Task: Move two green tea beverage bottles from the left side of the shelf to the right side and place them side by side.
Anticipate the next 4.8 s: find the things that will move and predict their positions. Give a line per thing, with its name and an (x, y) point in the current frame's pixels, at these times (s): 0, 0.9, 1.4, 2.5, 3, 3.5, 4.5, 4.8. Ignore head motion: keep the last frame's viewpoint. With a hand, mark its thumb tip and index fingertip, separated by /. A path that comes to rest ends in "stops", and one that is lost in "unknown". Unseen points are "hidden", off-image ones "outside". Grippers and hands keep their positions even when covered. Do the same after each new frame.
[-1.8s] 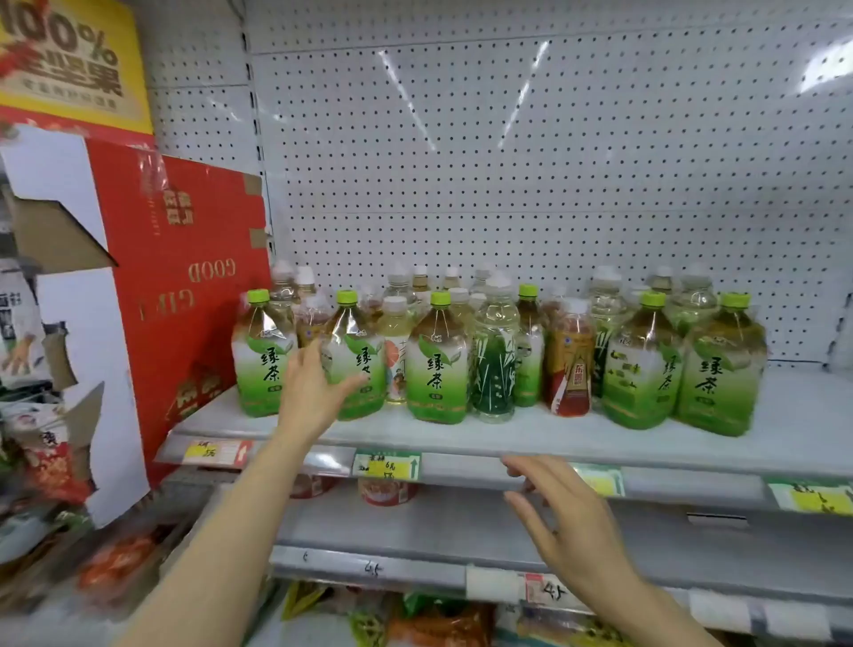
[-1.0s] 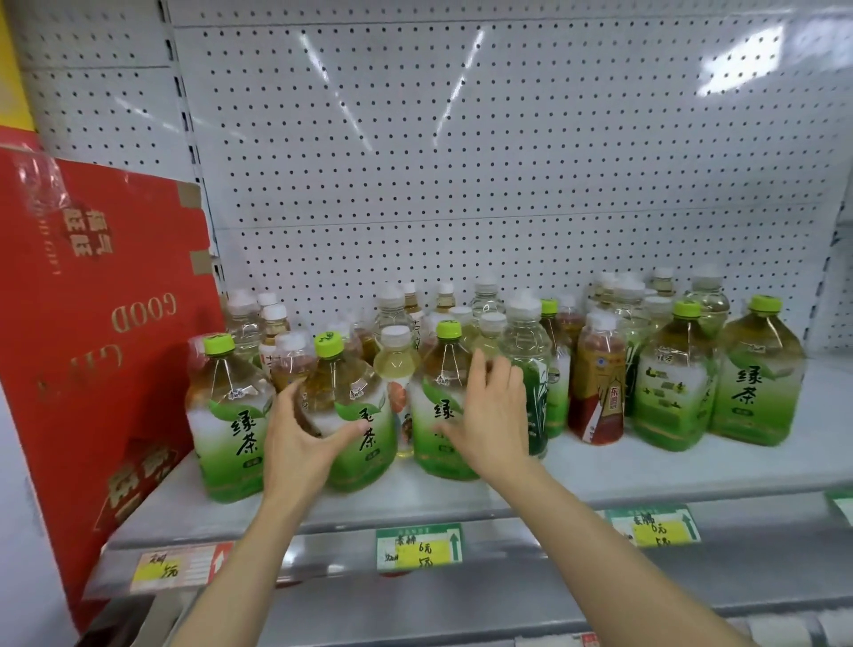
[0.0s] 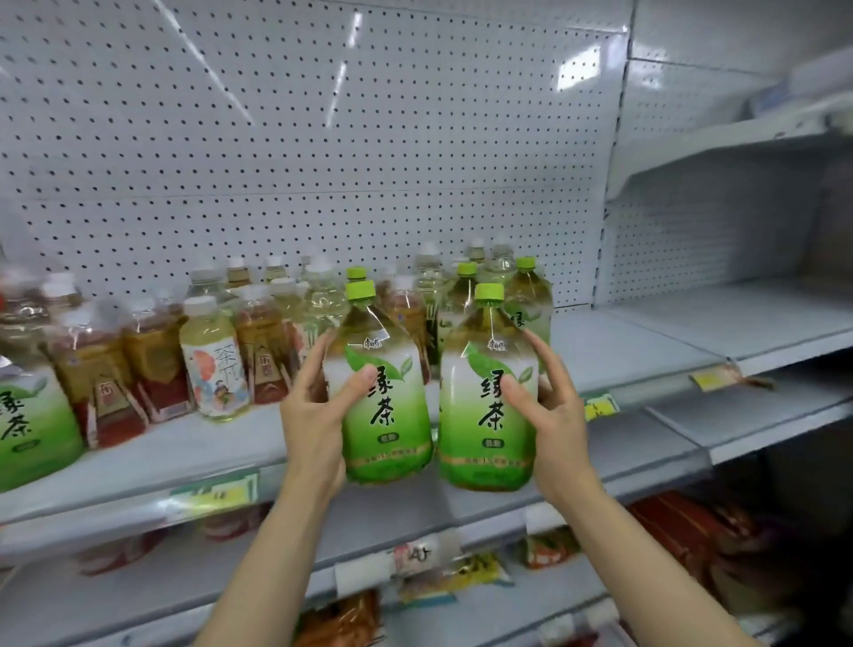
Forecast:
large green tea bottle: (377, 387) (614, 306) (620, 292) (608, 287) (616, 276) stops
large green tea bottle: (489, 391) (695, 322) (695, 289) (645, 285) (663, 265) stops
large green tea bottle: (458, 304) (458, 304) (458, 304) (458, 304) (458, 304) (473, 322) (586, 287) (647, 287)
large green tea bottle: (529, 304) (529, 304) (529, 304) (529, 304) (529, 304) (529, 304) (644, 295) (701, 287)
left hand: (381, 372)/(339, 327) (628, 293)/(575, 268) (629, 287)/(597, 272) (615, 287)/(580, 268) (611, 315)/(601, 283) (480, 313)/(430, 295) (585, 304)/(541, 265) (644, 300)/(606, 267)
right hand: (496, 385)/(518, 334) (709, 317)/(715, 287) (706, 287)/(703, 259) (651, 290)/(650, 262) (639, 299)/(642, 276) (556, 324)/(559, 294) (642, 307)/(662, 272) (703, 298)/(718, 266)

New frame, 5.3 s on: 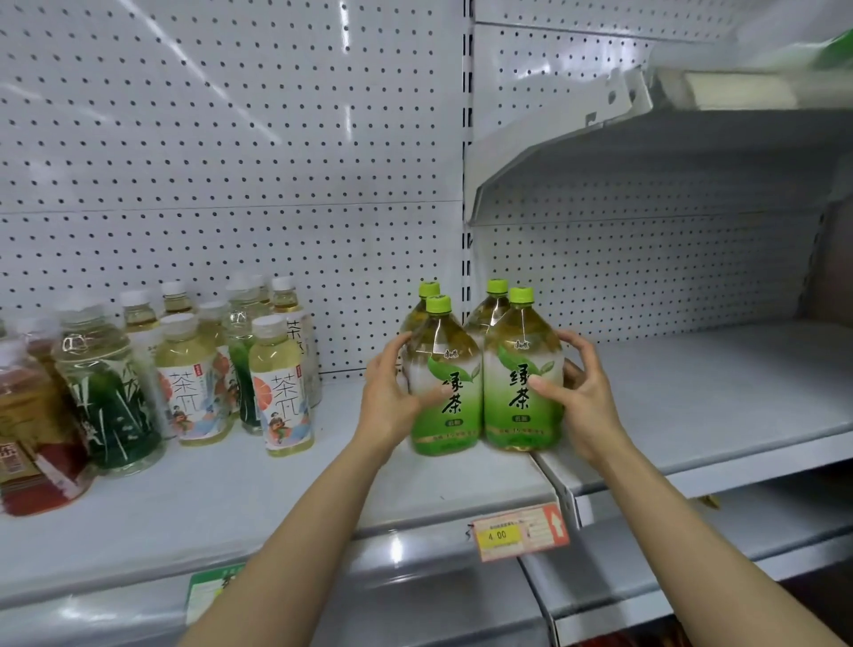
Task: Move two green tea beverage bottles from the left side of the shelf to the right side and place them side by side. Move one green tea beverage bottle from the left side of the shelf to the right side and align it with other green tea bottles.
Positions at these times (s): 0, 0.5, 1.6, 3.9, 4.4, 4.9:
large green tea bottle: (522, 372) (518, 371) (503, 344) stops
left hand: (452, 390)/(414, 335) (443, 385)/(413, 329) outside unknown
right hand: (528, 389)/(552, 337) (531, 385)/(546, 337) (70, 589)/(127, 533) outside outside outside

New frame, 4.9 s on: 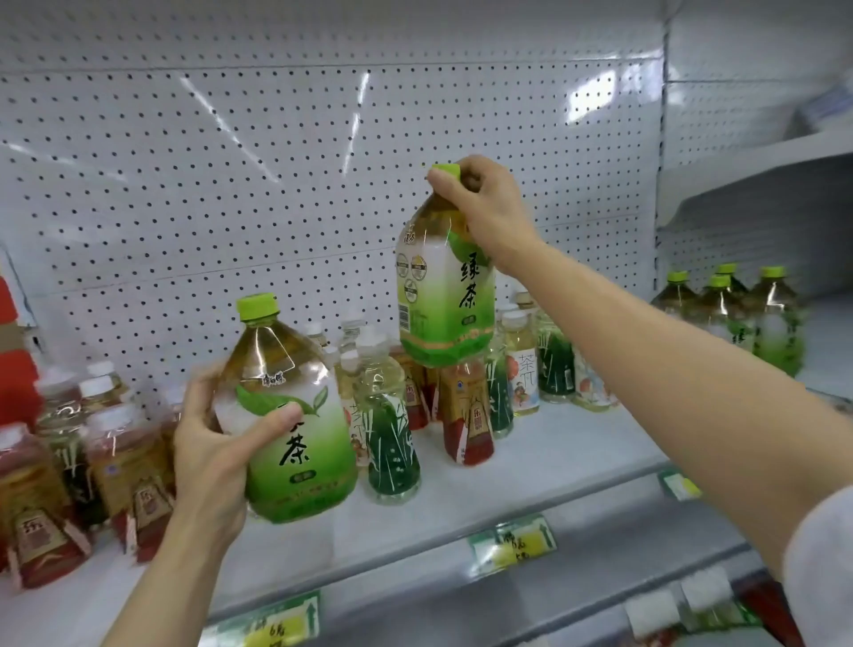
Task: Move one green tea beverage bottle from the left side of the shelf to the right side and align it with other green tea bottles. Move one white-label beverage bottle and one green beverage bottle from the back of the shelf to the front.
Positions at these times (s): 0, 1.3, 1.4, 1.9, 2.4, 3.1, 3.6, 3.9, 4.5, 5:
large green tea bottle: (284, 414) (745, 361) (741, 353) (791, 341) (799, 342) (769, 344) (776, 342) (765, 339) stops
large green tea bottle: (445, 271) outside outside outside (821, 336) (809, 333) stops
small yellow tea bottle with grapefruit label: (593, 380) (593, 380) (593, 380) (593, 380) (593, 380) (593, 380) (593, 380) (593, 380) (590, 357) (584, 379)
white-label tea bottle: (559, 308) (559, 308) (559, 308) (559, 308) (559, 308) (559, 308) (559, 308) (559, 308) (559, 308) (564, 329)
left hand: (302, 419)/(250, 362) (743, 358)/(661, 324) (748, 353)/(666, 319) (805, 338)/(725, 313) (804, 353)/(714, 319) (768, 382)/(717, 347) (794, 379)/(713, 344) (717, 357)/(663, 334) (612, 349)/(562, 346) (616, 368)/(555, 356)
right hand: (432, 171)/(447, 189) (836, 296)/(831, 300) (846, 286)/(841, 288) outside (799, 275)/(800, 273) (796, 361)/(820, 294) (794, 361)/(827, 297) (827, 353)/(826, 312) (700, 371)/(684, 349) (567, 335)/(571, 308)

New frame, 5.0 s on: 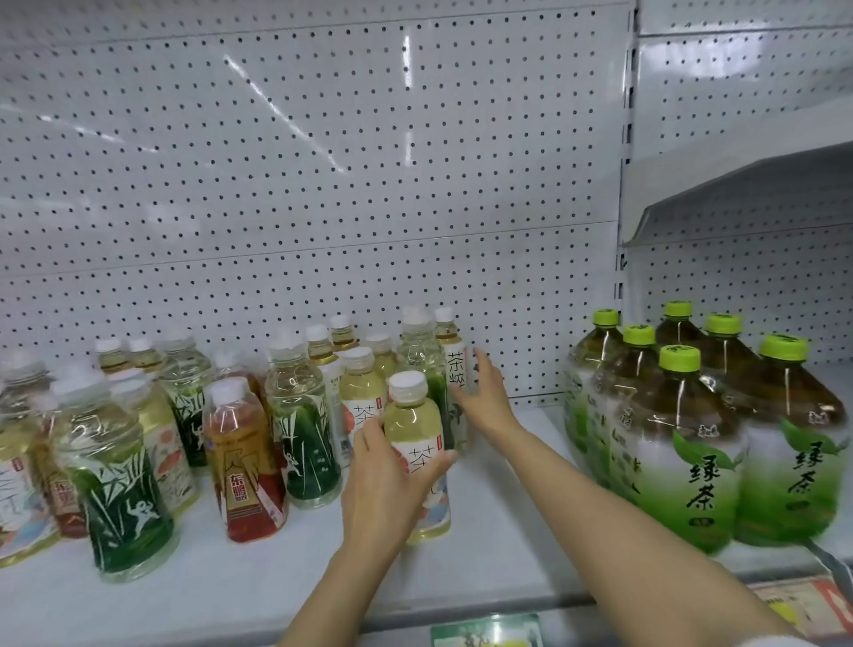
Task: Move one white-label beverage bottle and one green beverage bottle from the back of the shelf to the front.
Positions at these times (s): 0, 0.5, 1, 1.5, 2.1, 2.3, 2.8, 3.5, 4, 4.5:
small yellow tea bottle with grapefruit label: (414, 456) (440, 449) (463, 437) stops
white-label tea bottle: (453, 374) (469, 369) (515, 308) (512, 312) (383, 437) (339, 504) (11, 602) outside outside outside
green sports-cap drink bottle: (424, 367) (424, 367) (424, 367) (426, 392) (252, 444) (183, 537) outside outside outside outside
left hand: (454, 451)/(391, 416) (469, 451)/(421, 415) (416, 339)/(384, 332) (452, 358)/(414, 333) (280, 374)/(235, 354) (211, 451)/(156, 420) outside outside outside outside
right hand: (451, 384)/(474, 347) (455, 367)/(469, 354) (502, 296)/(516, 282) (511, 296)/(515, 291) (390, 419)/(399, 398) (349, 474)/(351, 462) (33, 571)/(75, 529) outside outside/(9, 456) outside

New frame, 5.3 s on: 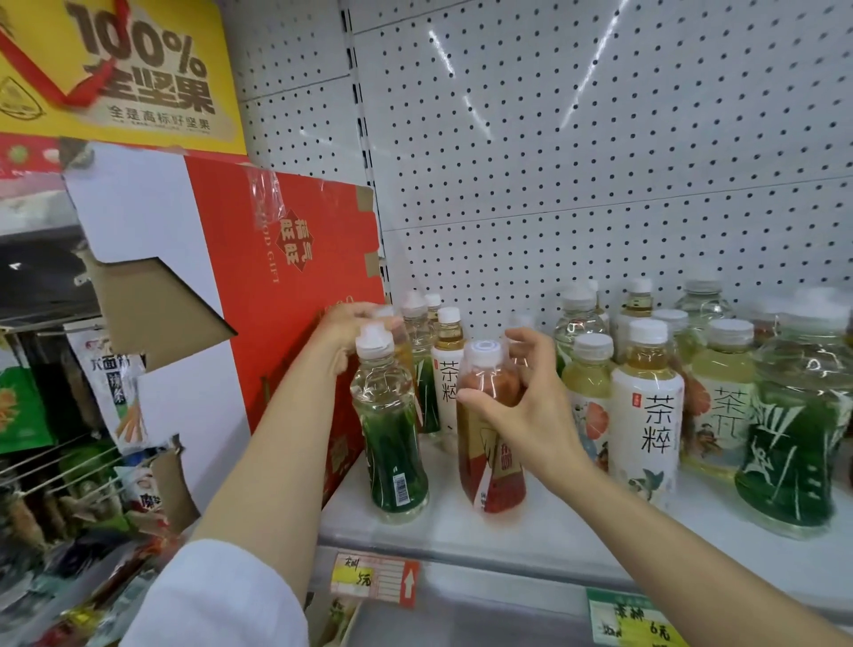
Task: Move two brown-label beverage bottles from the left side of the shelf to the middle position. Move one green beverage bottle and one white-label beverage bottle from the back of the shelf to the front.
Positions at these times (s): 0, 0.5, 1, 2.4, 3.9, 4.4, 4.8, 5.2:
brown-label energy drink bottle: (392, 340) (392, 211) (824, 346) outside stops
brown-label energy drink bottle: (490, 427) (560, 424) outside outside outside stops
green sports-cap drink bottle: outside outside outside outside outside outside (809, 391) (751, 442)
left hand: (400, 321)/(392, 318) (378, 109)/(367, 128) (795, 164)/(770, 215) outside outside outside (767, 213)/(773, 244) (746, 308)/(718, 310)
right hand: (455, 395)/(504, 330) (539, 358)/(600, 304) outside outside outside outside outside outside

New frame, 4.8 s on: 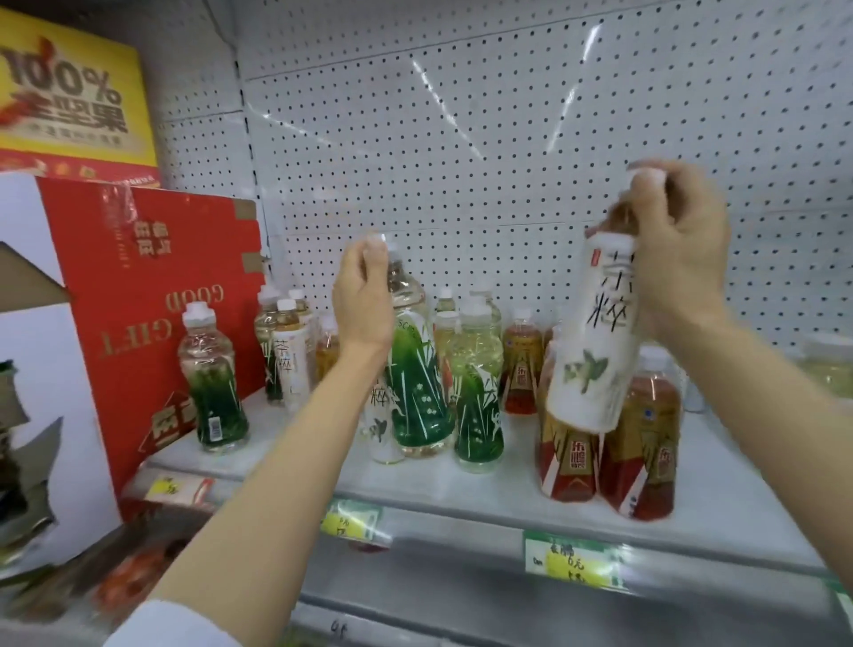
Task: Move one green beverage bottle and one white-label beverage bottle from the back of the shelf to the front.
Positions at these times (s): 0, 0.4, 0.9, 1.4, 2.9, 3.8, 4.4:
green sports-cap drink bottle: (409, 354) (426, 397) (421, 394) (330, 350) (205, 346) (221, 316) (257, 354)
white-label tea bottle: (602, 310) (517, 418) (421, 435) (419, 430) (417, 387) stops
white-label tea bottle with pink flowers: (292, 354) (292, 354) (292, 354) (292, 354) (292, 354) (278, 348) (300, 406)
left hand: (375, 240)/(394, 260) (417, 303)/(425, 306) (437, 318)/(433, 304) (290, 239)/(317, 241) (163, 255)/(190, 248) (188, 219)/(216, 227) (269, 283)/(266, 286)
right hand: (643, 171)/(629, 173) (539, 293)/(526, 284) (445, 329)/(436, 315) (442, 330)/(434, 321) (285, 298)/(292, 287) (263, 287)/(274, 273) (301, 325)/(295, 308)

